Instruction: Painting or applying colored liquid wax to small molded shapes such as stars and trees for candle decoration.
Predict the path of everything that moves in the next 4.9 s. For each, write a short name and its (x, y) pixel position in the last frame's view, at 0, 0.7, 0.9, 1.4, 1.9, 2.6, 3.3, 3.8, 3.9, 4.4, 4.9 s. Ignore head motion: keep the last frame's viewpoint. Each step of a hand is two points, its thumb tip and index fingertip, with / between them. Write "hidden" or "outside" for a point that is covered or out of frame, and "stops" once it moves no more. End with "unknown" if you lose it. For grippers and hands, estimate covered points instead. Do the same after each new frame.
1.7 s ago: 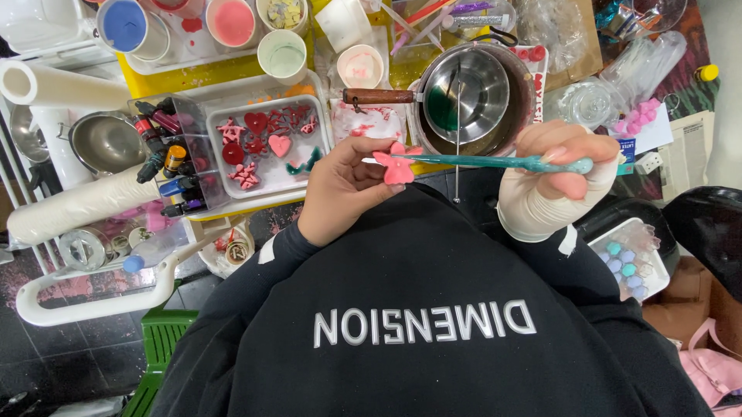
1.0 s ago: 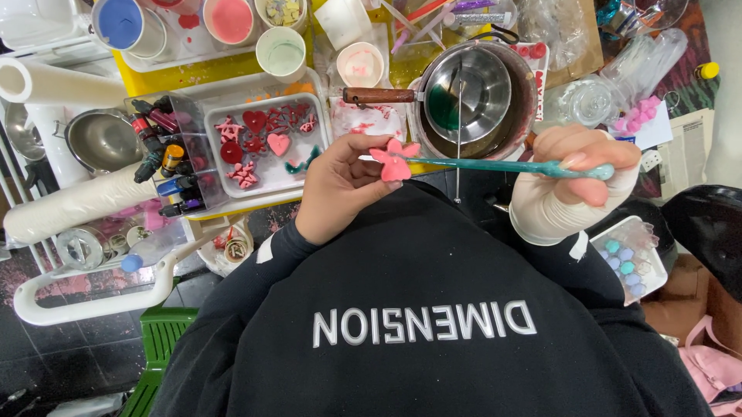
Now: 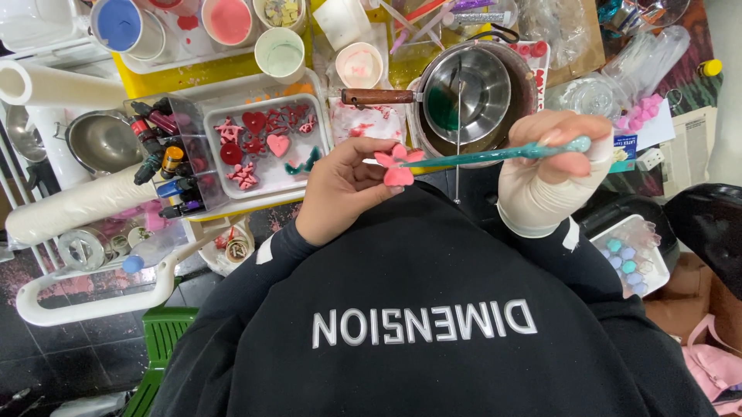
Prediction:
teal paintbrush: (492, 155) (497, 153) (491, 155) (500, 152) (511, 149) (506, 152) (508, 147) (517, 159) (510, 166) (488, 158) (489, 161)
left hand: (396, 187)/(393, 146) (396, 187)/(395, 145) (397, 188)/(396, 146) (397, 188)/(396, 146) (397, 188)/(396, 147) (397, 190)/(397, 149) (396, 190)/(397, 150) (396, 185)/(392, 142) (395, 183)/(391, 141) (393, 174)/(383, 134) (392, 173)/(381, 133)
right hand: (573, 174)/(553, 148) (580, 170)/(558, 144) (574, 174)/(553, 145) (587, 170)/(564, 144) (602, 164)/(585, 136) (595, 168)/(573, 139) (600, 165)/(580, 132) (621, 184)/(594, 150) (608, 195)/(585, 157) (569, 183)/(552, 152) (571, 188)/(551, 154)

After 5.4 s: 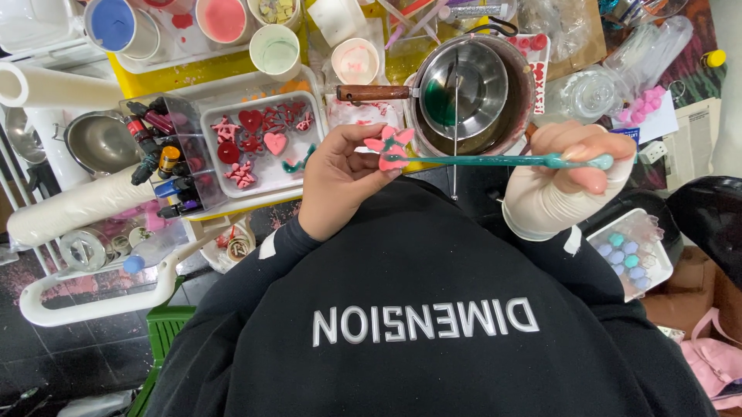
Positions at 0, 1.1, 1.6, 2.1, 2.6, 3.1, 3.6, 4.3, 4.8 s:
pink molded wax shape: (392, 149) (398, 151) (398, 151) (398, 152) (404, 155) stops
teal paintbrush: (500, 161) (487, 160) (490, 159) (501, 154) (501, 153) (502, 152) (510, 149) (524, 147) (521, 147)
left hand: (390, 172)/(379, 130) (396, 174)/(389, 132) (396, 176)/(389, 133) (395, 177)/(390, 133) (400, 177)/(396, 138) stops
right hand: (593, 190)/(576, 157) (565, 175)/(546, 146) (572, 173)/(553, 144) (594, 172)/(568, 144) (588, 170)/(566, 142) (591, 166)/(568, 140) (605, 167)/(578, 140) (625, 173)/(595, 142) (613, 175)/(592, 141)

